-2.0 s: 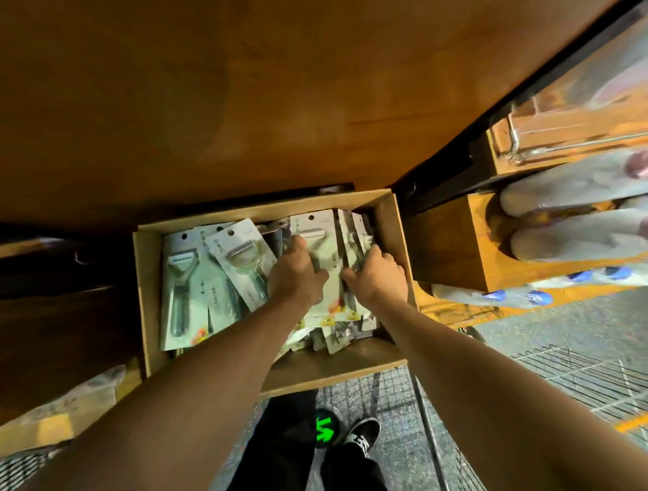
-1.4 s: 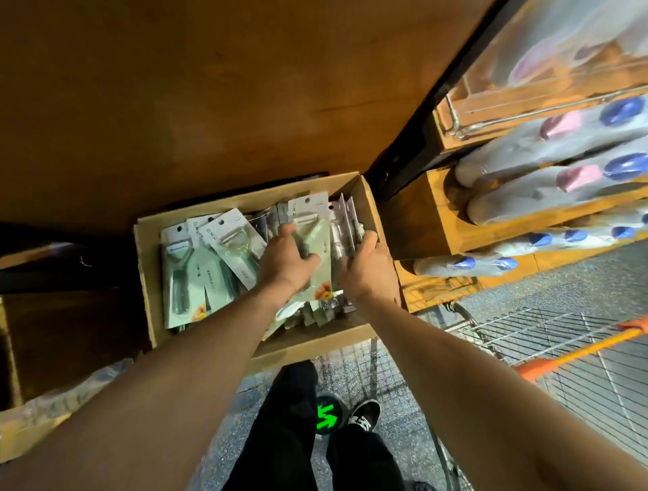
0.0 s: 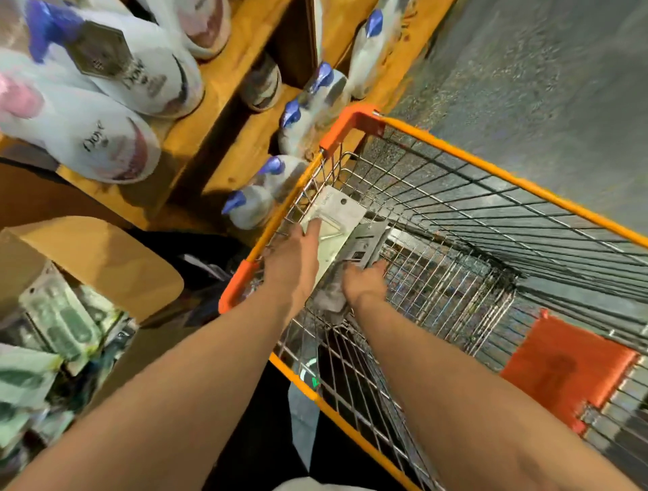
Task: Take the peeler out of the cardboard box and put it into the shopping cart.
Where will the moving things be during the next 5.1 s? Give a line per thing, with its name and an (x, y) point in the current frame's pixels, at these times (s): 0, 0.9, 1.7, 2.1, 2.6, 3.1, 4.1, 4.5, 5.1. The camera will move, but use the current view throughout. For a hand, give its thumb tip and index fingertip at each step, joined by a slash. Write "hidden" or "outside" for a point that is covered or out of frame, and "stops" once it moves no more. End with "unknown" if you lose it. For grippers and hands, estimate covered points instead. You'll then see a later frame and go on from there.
green peeler in blister pack: (17, 362) (17, 362) (31, 356) (48, 344) (46, 345) (39, 246) (331, 259) hidden hidden
bunch of packaged peelers: hidden outside (14, 331) (25, 331) (23, 335) (16, 267) (371, 268) hidden hidden
green peeler in blister pack: outside outside outside outside outside outside outside outside (9, 383)
left hand: (303, 253)/(312, 215) (80, 245)/(95, 244) (2, 364)/outside (14, 374)/outside (9, 368)/outside (1, 299)/outside (315, 251)/(321, 233) (69, 269)/(77, 255) outside
right hand: (349, 268)/(366, 267) (151, 248)/(174, 259) (43, 342)/(65, 281) (63, 336)/(71, 304) (56, 345)/(65, 314) (33, 297)/(76, 248) (359, 269)/(364, 268) (124, 264)/(132, 272) (19, 359)/(50, 338)

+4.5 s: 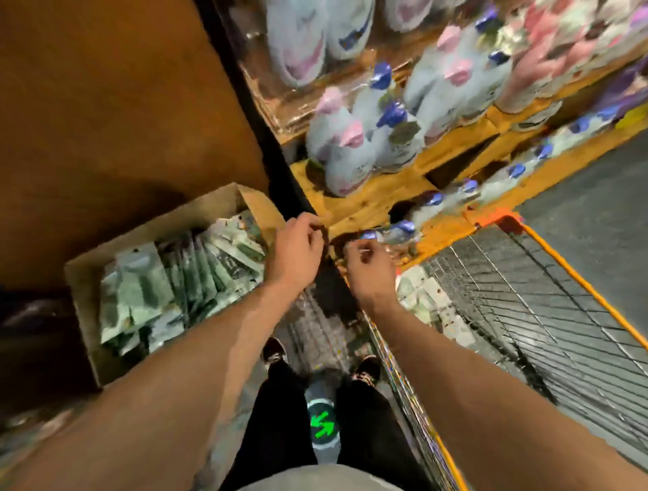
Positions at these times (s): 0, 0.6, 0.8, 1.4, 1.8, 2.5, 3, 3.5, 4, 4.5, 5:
green peeler in blister pack: (145, 283) (155, 282) (158, 281) (174, 266) (277, 225) (431, 302) hidden hidden hidden hidden hidden
bunch of packaged peelers: hidden (185, 273) (186, 270) (201, 257) (312, 235) (458, 334) hidden hidden hidden hidden hidden
green peeler in blister pack: (113, 304) (113, 304) (113, 304) (113, 304) (113, 304) (113, 304) (113, 304) (113, 304) (117, 292) (138, 287) (162, 264)
bunch of packaged peelers: hidden hidden hidden hidden hidden hidden hidden hidden (170, 271) (173, 274) (201, 254)
left hand: (315, 233)/(319, 226) (148, 287)/(136, 273) (157, 288)/(138, 274) (164, 281)/(149, 257) (269, 253)/(255, 216) (419, 319)/(428, 295) (422, 274)/(433, 264) (186, 274)/(190, 258) (123, 299)/(107, 287) (123, 298)/(121, 283) (150, 277)/(145, 260)
right hand: (353, 246)/(351, 253) (185, 269)/(205, 265) (184, 274)/(205, 261) (205, 265)/(217, 258) (325, 237)/(335, 238) (454, 349)/(466, 350) (449, 291)/(445, 292) (217, 265)/(223, 266) (160, 282)/(177, 281) (154, 294)/(178, 284) (195, 265)/(213, 256)

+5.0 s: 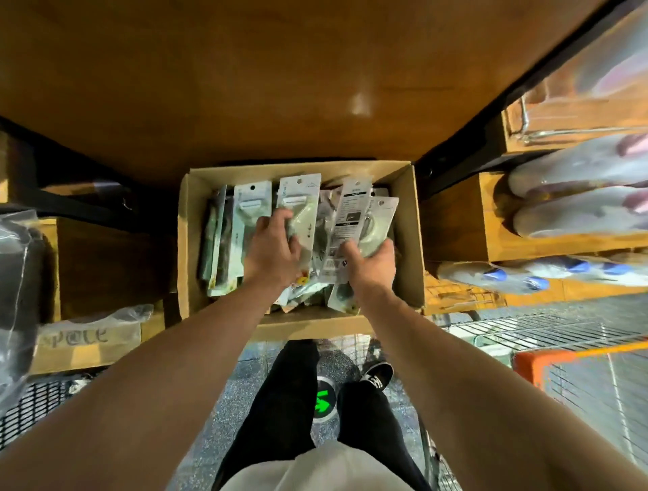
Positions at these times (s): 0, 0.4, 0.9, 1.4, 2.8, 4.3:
green peeler in blister pack: (299, 221) (481, 255) (643, 426) (553, 381) hidden hidden
bunch of packaged peelers: (355, 233) (547, 298) (643, 460) (539, 420) hidden hidden
green peeler in blister pack: (249, 228) (249, 228) hidden hidden (256, 227) (332, 233)
bunch of packaged peelers: hidden hidden hidden hidden (293, 228) (389, 237)
left hand: (293, 235)/(291, 212) (480, 273)/(488, 246) (631, 441)/outside (551, 393)/(550, 379) (261, 236)/(252, 218) (331, 245)/(329, 219)
right hand: (346, 244)/(365, 241) (521, 303)/(541, 299) (623, 456)/(617, 467) (539, 430)/(538, 431) (286, 248)/(294, 247) (368, 243)/(385, 242)

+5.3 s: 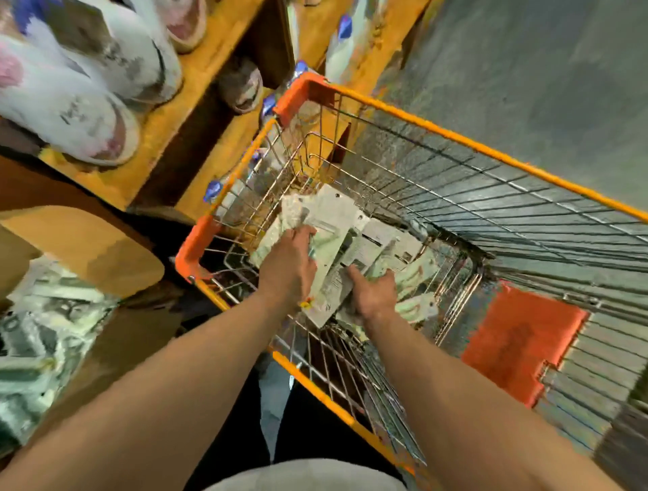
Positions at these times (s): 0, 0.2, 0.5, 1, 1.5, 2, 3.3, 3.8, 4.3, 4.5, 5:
bunch of packaged peelers: (357, 267) (361, 266) (314, 257) hidden hidden hidden hidden hidden hidden hidden hidden
slim green peeler in blister pack: outside outside outside outside outside outside (10, 367) outside (252, 207) (317, 232) (322, 228)
bunch of slim packaged peelers: (59, 285) (59, 285) (59, 285) (59, 285) (59, 285) (56, 295) (46, 324) (17, 283) (315, 210) (365, 254) (364, 261)
left hand: (313, 257)/(312, 232) (315, 256)/(310, 231) (253, 216)/(260, 200) outside outside (7, 356)/(8, 351) (16, 369)/outside outside (254, 221)/(234, 172) (311, 246)/(306, 206) (315, 251)/(311, 223)
right hand: (343, 260)/(376, 273) (348, 258)/(375, 265) (301, 226)/(299, 233) (3, 296)/(21, 305) (15, 352)/(20, 339) (46, 310)/(51, 275) (25, 355)/(54, 319) outside/(15, 291) (281, 218)/(312, 216) (342, 251)/(371, 259) (356, 262)/(368, 263)

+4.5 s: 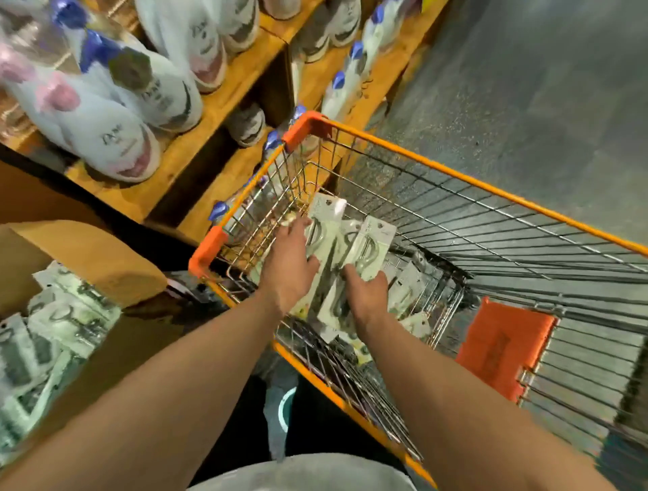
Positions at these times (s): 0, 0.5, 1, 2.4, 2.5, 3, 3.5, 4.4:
packaged green bottle opener: hidden hidden hidden (8, 350) (7, 351) (4, 347) outside (277, 185)
packaged metal corkscrews: (86, 278) (86, 278) (86, 278) (75, 325) (80, 324) (77, 333) (61, 314) (330, 223)
left hand: (311, 256)/(308, 221) (313, 263)/(310, 239) (99, 229)/(100, 213) (25, 359)/(5, 349) (24, 360)/(2, 351) (17, 368)/outside (16, 353)/outside (277, 221)/(271, 189)
right hand: (339, 259)/(364, 271) (350, 274)/(360, 277) (125, 230)/(137, 237) (44, 328)/(81, 313) (45, 335)/(88, 308) (33, 348)/(84, 315) (21, 322)/(51, 299) (316, 201)/(345, 205)

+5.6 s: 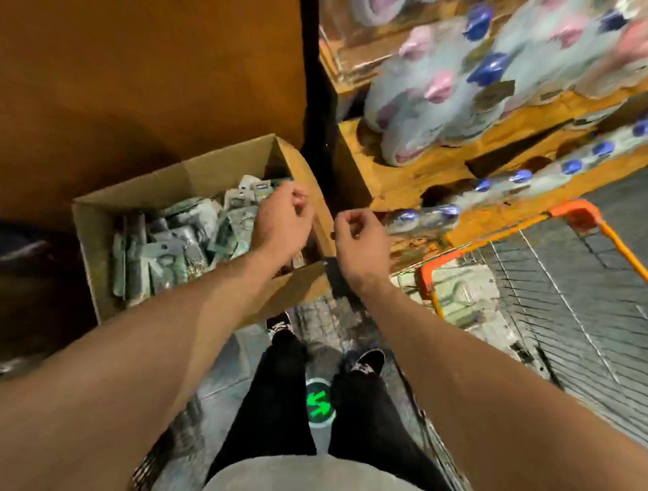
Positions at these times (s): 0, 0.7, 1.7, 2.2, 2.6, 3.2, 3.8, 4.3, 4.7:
slim green packaged peelers: (136, 258) (132, 247) (144, 244) (192, 247) (193, 232) (372, 193) (504, 326) (502, 320) hidden
bunch of packaged bottle openers: hidden (226, 260) (236, 243) (236, 244) (237, 232) (419, 223) (508, 360) (513, 359) hidden
left hand: (307, 203)/(307, 197) (142, 271)/(130, 253) (136, 256)/(128, 243) (168, 253)/(161, 242) (183, 241)/(177, 231) (372, 201)/(360, 180) (495, 330)/(494, 311) (502, 315)/(495, 294) (385, 212)/(382, 203)
right hand: (341, 215)/(339, 223) (221, 257)/(237, 267) (229, 246)/(260, 240) (220, 251)/(258, 241) (228, 236)/(252, 229) (401, 208)/(434, 204) (504, 345)/(524, 359) (517, 336)/(511, 338) (419, 230)/(415, 236)

